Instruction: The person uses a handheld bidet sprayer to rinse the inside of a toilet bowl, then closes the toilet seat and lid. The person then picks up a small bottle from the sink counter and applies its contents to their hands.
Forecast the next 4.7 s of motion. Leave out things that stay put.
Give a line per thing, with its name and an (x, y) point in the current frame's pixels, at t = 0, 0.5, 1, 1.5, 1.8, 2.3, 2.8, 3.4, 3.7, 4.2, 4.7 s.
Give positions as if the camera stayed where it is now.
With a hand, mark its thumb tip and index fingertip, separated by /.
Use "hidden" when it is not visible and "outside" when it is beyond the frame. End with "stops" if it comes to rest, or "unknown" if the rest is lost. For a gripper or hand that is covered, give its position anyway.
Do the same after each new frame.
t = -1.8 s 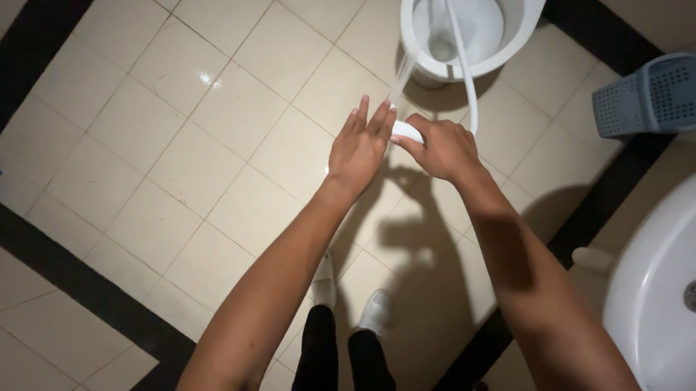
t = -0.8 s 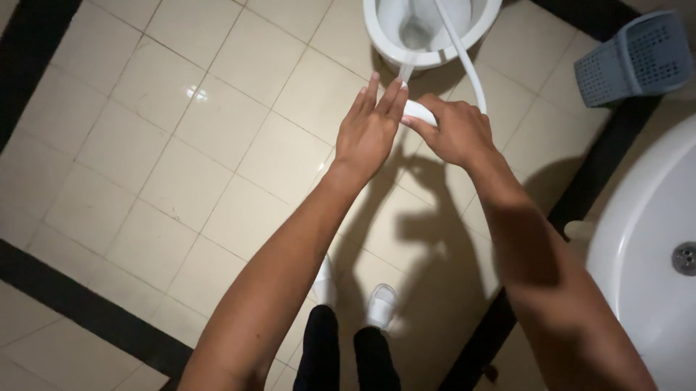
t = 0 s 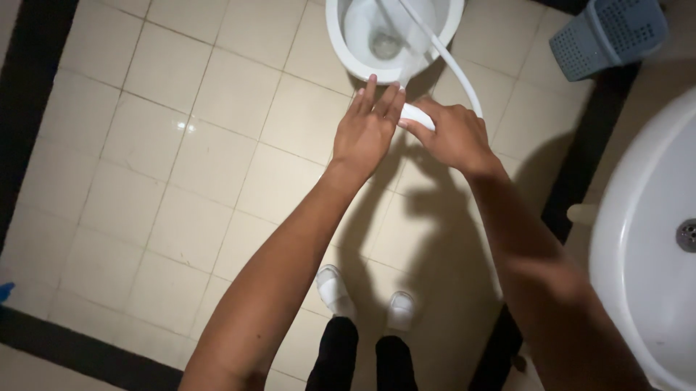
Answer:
white handheld bidet sprayer: (418, 116) (405, 127) (380, 150) (389, 168) (398, 167) (406, 160) (385, 184) (359, 188) (372, 172) (406, 150) (411, 148)
left hand: (384, 121)/(399, 88) (373, 134)/(385, 102) (350, 159)/(358, 127) (355, 176)/(369, 144) (363, 173)/(377, 141) (376, 164)/(389, 135) (352, 191)/(366, 163) (335, 198)/(338, 172) (349, 183)/(352, 154) (375, 149)/(391, 124) (385, 148)/(396, 125)
right hand: (401, 124)/(409, 110) (388, 137)/(401, 124) (366, 162)/(377, 151) (374, 177)/(385, 165) (383, 174)/(391, 165) (391, 167)/(401, 159) (372, 194)/(381, 183) (346, 202)/(355, 192) (357, 185)/(367, 175) (390, 155)/(403, 147) (395, 154)/(406, 147)

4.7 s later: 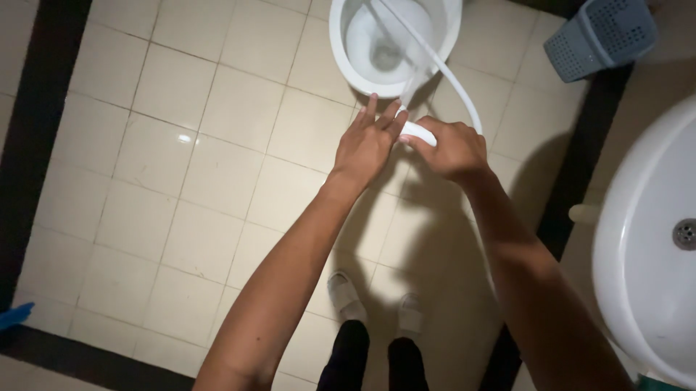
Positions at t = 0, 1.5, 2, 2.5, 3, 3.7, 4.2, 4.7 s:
white handheld bidet sprayer: (419, 133) (310, 121) (334, 79) (367, 27) outside outside outside outside
left hand: (393, 134)/(403, 112) (299, 133)/(307, 108) (318, 99)/(320, 71) (346, 55)/(351, 27) (346, 36)/(339, 4) outside outside outside
right hand: (403, 139)/(413, 132) (309, 134)/(322, 126) (332, 97)/(344, 88) (363, 50)/(372, 41) (358, 31)/(362, 14) outside outside outside

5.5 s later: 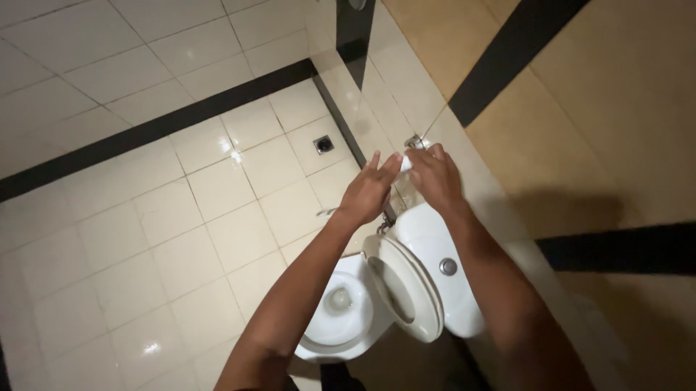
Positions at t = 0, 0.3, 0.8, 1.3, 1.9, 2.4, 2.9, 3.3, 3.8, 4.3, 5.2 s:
white handheld bidet sprayer: (407, 163) (408, 151) (406, 149) (408, 150) (409, 153) (424, 129) (424, 129) (424, 129) (424, 129) (424, 129) hidden
off-white toilet seat ring: (400, 288) (400, 288) (400, 288) (400, 288) (400, 288) (400, 288) (400, 288) (400, 288) (400, 288) (400, 288) (435, 258)
left hand: (383, 189)/(399, 156) (388, 181)/(403, 146) (394, 182)/(404, 145) (399, 178)/(407, 145) (403, 170)/(408, 143) (403, 184)/(413, 146) (387, 199)/(401, 171) (393, 237)/(403, 198) (407, 258)/(417, 221) (423, 275)/(439, 252) (420, 262)/(432, 247)
right hand: (413, 174)/(407, 154) (414, 158)/(409, 141) (414, 150)/(409, 140) (418, 151)/(412, 141) (416, 154)/(415, 144) (417, 188)/(416, 152) (419, 211)/(427, 174) (427, 264)/(443, 229) (459, 284)/(480, 251) (457, 285)/(465, 260) (443, 267)/(443, 255)

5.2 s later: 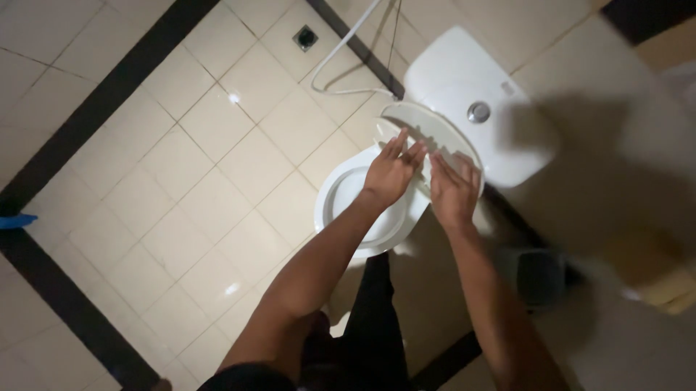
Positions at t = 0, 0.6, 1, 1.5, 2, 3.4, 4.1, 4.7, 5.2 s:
off-white toilet seat ring: (419, 163) (364, 192) (353, 201) (344, 215) (344, 215) (344, 215) (344, 215) hidden hidden
off-white toilet lid: (437, 136) (437, 136) (437, 136) (437, 136) (437, 136) (426, 169) (387, 191) (396, 199) (396, 199)
left hand: (409, 167)/(423, 147) (345, 205)/(357, 194) (323, 232)/(330, 222) (320, 231)/(321, 199) (329, 228)/(324, 194) (413, 162)/(434, 145) (340, 219)/(350, 213) (315, 213)/(328, 193) (318, 229)/(308, 197)
right hand: (434, 169)/(433, 155) (369, 220)/(368, 205) (340, 246)/(335, 233) (342, 245)/(338, 220) (357, 242)/(366, 218) (452, 181)/(456, 167) (367, 247)/(369, 232) (349, 249)/(352, 224) (352, 250)/(361, 226)

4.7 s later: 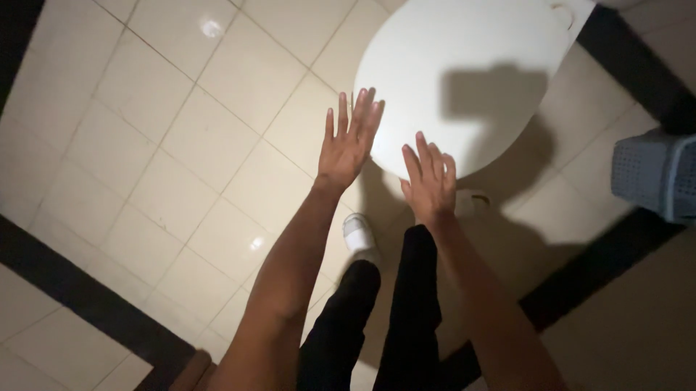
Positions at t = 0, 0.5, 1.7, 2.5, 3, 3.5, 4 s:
left hand: (356, 136)/(376, 100) (363, 156)/(347, 111) (165, 344)/(85, 302) outside outside outside outside
right hand: (403, 180)/(409, 146) (411, 180)/(425, 144) (321, 313)/(313, 247) outside outside outside outside

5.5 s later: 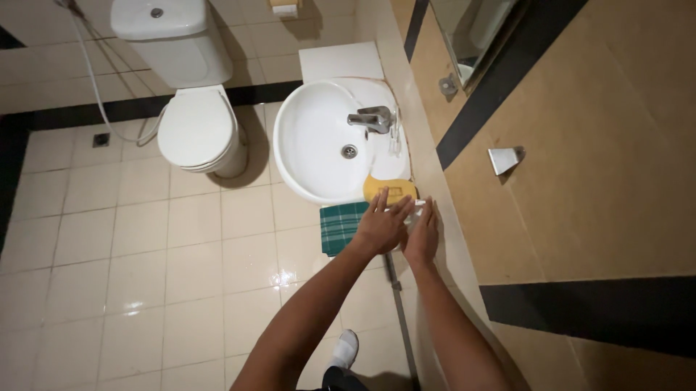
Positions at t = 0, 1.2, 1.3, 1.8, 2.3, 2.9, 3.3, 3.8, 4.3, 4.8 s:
small clear bottle with white spray top: (413, 213) (366, 234) (361, 235) (277, 248) (149, 243) (70, 224) (1, 209) outside (16, 157) (38, 118)
left hand: (406, 233)/(411, 200) (362, 272)/(356, 238) (356, 274)/(352, 240) (261, 275)/(272, 243) (140, 269)/(146, 246) (34, 238)/(36, 221) outside outside outside (15, 126)/(4, 111)
right hand: (406, 224)/(431, 197) (371, 240)/(369, 216) (369, 241)/(365, 215) (290, 249)/(269, 219) (167, 255)/(129, 230) (88, 228)/(65, 212) (26, 218)/outside (17, 203)/outside (41, 165)/outside (52, 126)/(27, 112)

